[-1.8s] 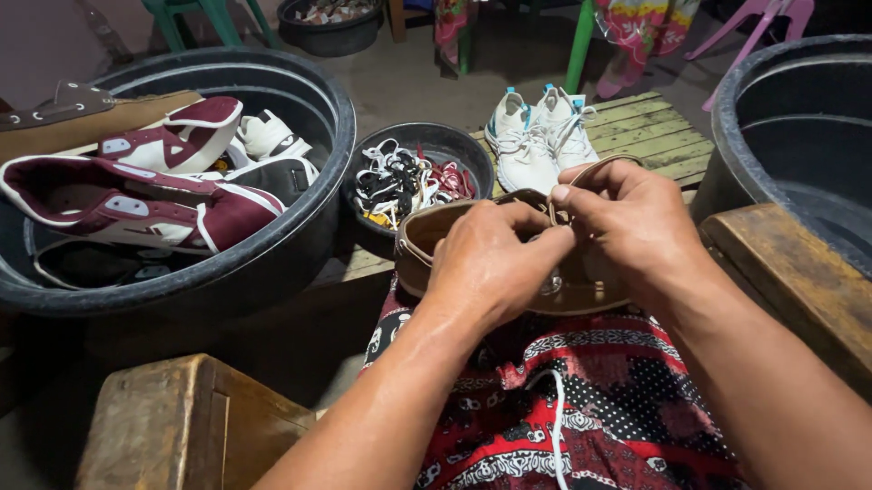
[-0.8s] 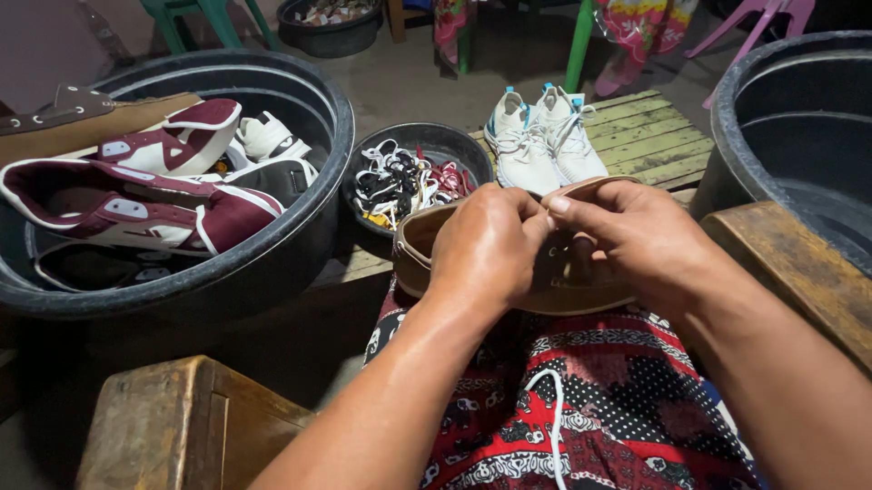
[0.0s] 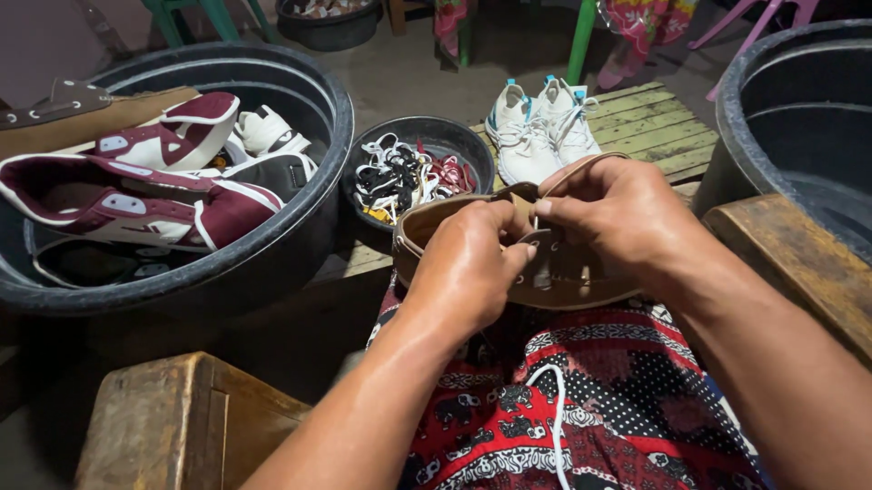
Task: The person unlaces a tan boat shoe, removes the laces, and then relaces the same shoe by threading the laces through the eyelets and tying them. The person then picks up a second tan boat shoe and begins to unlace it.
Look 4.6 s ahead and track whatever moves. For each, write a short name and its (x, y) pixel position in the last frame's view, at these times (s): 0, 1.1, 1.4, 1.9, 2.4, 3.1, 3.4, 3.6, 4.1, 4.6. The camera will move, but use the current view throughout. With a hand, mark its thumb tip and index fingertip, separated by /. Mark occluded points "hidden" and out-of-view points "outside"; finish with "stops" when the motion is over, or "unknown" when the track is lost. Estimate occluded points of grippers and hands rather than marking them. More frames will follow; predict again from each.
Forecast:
tan boat shoe: (531, 253) (534, 252) (537, 251) (542, 250) (543, 241) (545, 245) (549, 250) (552, 244) (538, 289) (545, 288)
tan shoelace: (541, 212) (543, 222) (543, 218) (548, 236) (523, 271) (564, 293) (566, 286) (566, 286) (578, 253) (581, 247)
left hand: (537, 248)/(525, 240) (551, 279)/(519, 248) (549, 276)/(518, 251) (528, 265)/(510, 260) (513, 239)/(519, 291) (509, 188)/(493, 210) (537, 197)/(507, 218) (544, 183)/(541, 198) (570, 206)/(556, 221) (571, 197)/(553, 217)
right hand: (543, 205)/(546, 198) (544, 218)/(543, 238) (546, 217)/(547, 235) (562, 234)/(575, 275) (530, 314)/(528, 333) (562, 252)/(558, 277) (606, 197)/(603, 183) (592, 219)/(603, 203) (573, 289)/(601, 313) (587, 283)/(608, 302)

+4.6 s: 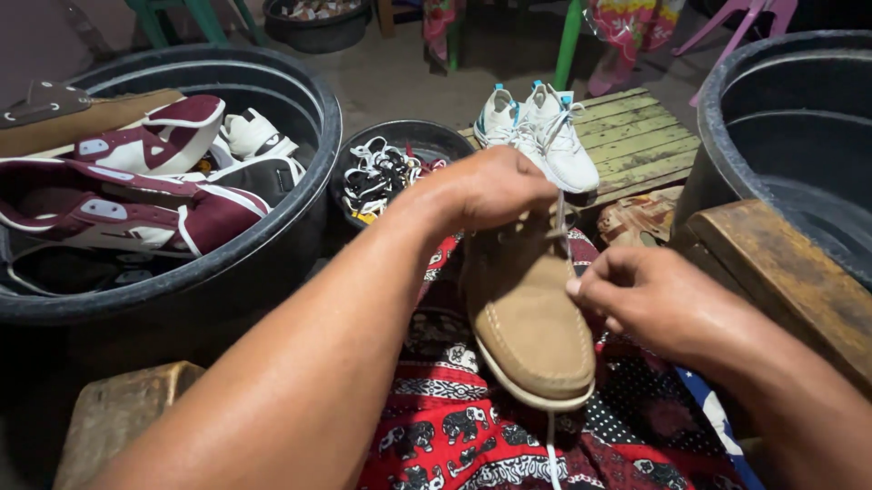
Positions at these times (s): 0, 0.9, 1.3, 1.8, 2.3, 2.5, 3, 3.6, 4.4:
tan shoelace: (564, 248) (518, 232) (527, 224) (555, 233) (548, 220) (540, 208) (554, 228) (546, 225) (513, 237)
left hand: (553, 198)/(536, 218) (471, 212)/(468, 234) (471, 155)/(477, 195) (568, 197)/(545, 204) (526, 220)/(522, 209) (520, 195)/(513, 208) (540, 216)/(531, 202) (560, 198)/(545, 194) (476, 189)/(469, 174)
right hand: (570, 283)/(591, 301) (553, 204)/(572, 226) (602, 164)/(599, 187) (558, 247)/(548, 223) (565, 188)/(562, 202) (578, 184)/(579, 199) (558, 215)/(552, 215) (557, 248)/(545, 216) (533, 210)/(528, 210)

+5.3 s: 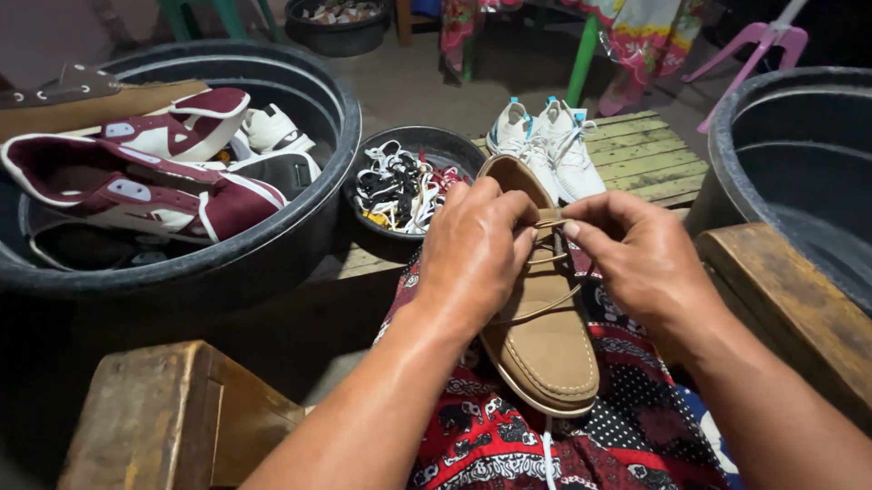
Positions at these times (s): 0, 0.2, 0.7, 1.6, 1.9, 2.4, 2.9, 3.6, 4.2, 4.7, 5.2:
tan boat shoe: (537, 294) (539, 293) (540, 297) (533, 298) (535, 298) (537, 298) (541, 294) (532, 277) (531, 268) (532, 291) (533, 292)
tan shoelace: (549, 245) (549, 239) (544, 248) (538, 238) (537, 238) (547, 235) (558, 231) (548, 233) (540, 230) stops
left hand: (534, 237)/(526, 222) (540, 239)/(530, 219) (534, 232)/(523, 214) (527, 206)/(514, 216) (537, 220)/(532, 240) (541, 220)/(526, 220) (541, 221)/(529, 217) (572, 233)/(583, 254) (589, 300)/(573, 303) (500, 233)/(488, 232) (497, 202)/(496, 198)
right hand: (567, 229)/(560, 221) (566, 219)/(558, 208) (543, 211)/(540, 205) (540, 245)/(557, 213) (550, 237)/(554, 222) (569, 234)/(570, 230) (596, 229)/(581, 247) (628, 331)/(645, 331) (563, 235)/(574, 258) (575, 225)/(569, 237) (575, 217)/(568, 205)

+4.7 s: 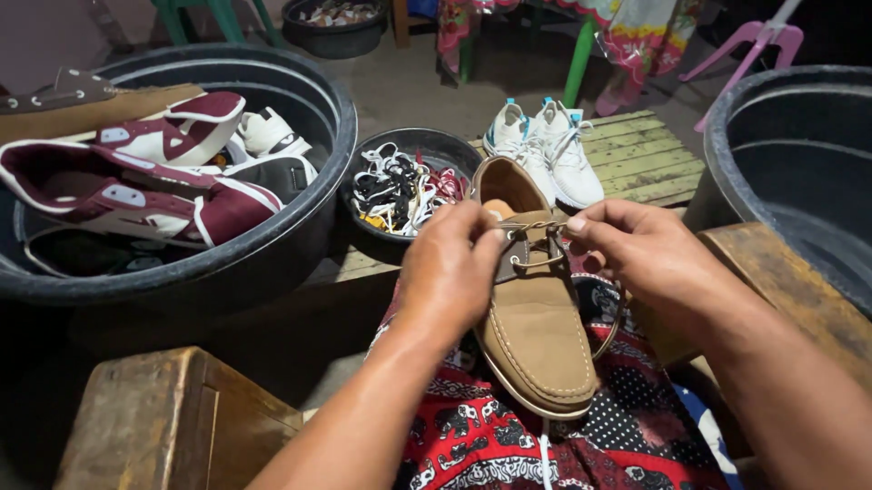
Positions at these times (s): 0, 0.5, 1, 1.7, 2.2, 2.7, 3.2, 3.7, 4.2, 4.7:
tan shoelace: (537, 229) (535, 230) (536, 223) (545, 206) (555, 200) (540, 195) (540, 201) (538, 201) (532, 192) (538, 201)
left hand: (498, 234)/(487, 232) (496, 203)/(494, 198) (508, 222)/(508, 214) (528, 215)/(524, 207) (537, 217)/(529, 210) (528, 207)/(531, 214) (526, 209)/(524, 213) (530, 209)/(531, 213) (537, 212)/(539, 213) (539, 205)/(538, 219)
right hand: (574, 225)/(567, 238) (574, 217)/(566, 205) (569, 207)/(560, 212) (581, 166)/(573, 175) (589, 141)/(573, 154) (584, 256)/(579, 265) (598, 280)/(600, 298) (559, 178)/(549, 182) (541, 183)/(532, 180) (553, 273)/(556, 264)

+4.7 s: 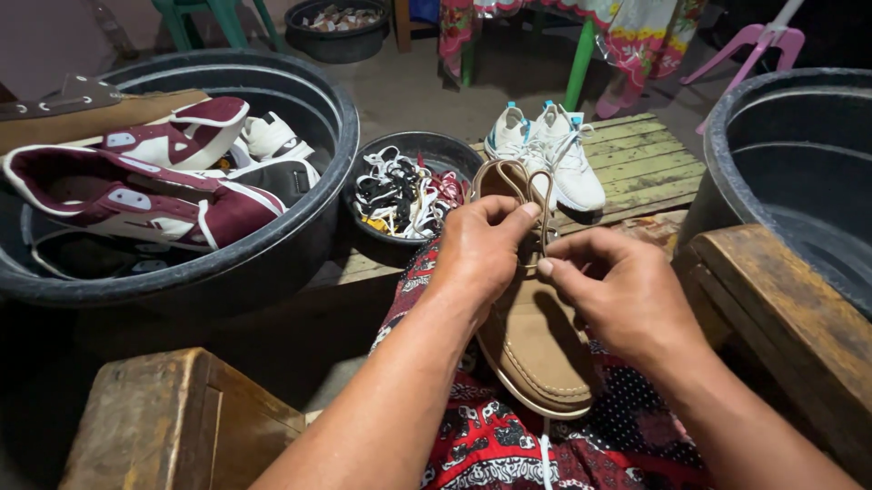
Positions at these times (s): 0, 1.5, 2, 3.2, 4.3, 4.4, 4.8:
tan shoelace: (535, 201) (534, 193) (546, 199) (540, 227) (535, 226) (532, 228) (528, 240)
left hand: (536, 205)/(536, 219) (529, 217)/(523, 202) (531, 227)/(527, 211) (535, 247)/(524, 214) (525, 233)/(507, 240) (522, 234)/(507, 250) (500, 247)/(487, 255)
right hand: (550, 273)/(554, 264) (546, 213)/(544, 201) (550, 207)/(555, 206) (556, 224)/(538, 234) (544, 233)/(536, 242) (545, 234)/(536, 242) (562, 232)/(552, 235)

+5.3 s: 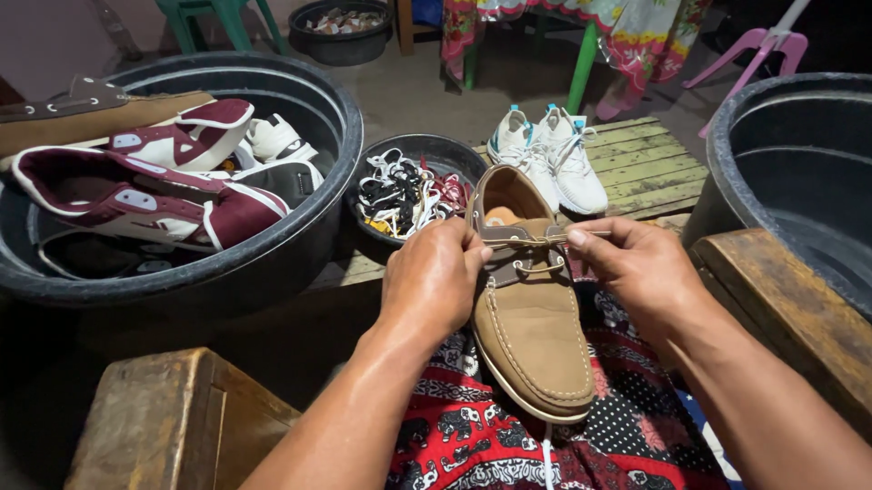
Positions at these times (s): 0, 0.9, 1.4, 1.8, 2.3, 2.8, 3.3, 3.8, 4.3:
tan shoelace: (531, 241) (529, 240) (531, 242) (559, 242) (543, 243) stops
left hand: (488, 249)/(471, 257) (474, 243)/(459, 246) (469, 222)/(457, 210) (556, 246)/(543, 228) (512, 221)/(499, 203) (511, 262)/(494, 252) (511, 267)/(505, 277) (482, 242)/(486, 218) (508, 239)/(492, 237)
right hand: (570, 235)/(566, 239) (581, 234)/(583, 232) (608, 227)/(595, 228) (574, 222)/(572, 226) (608, 218)/(586, 225) (564, 260)/(571, 258) (573, 227)/(567, 228) (570, 238)/(565, 237) (572, 234)/(565, 236)

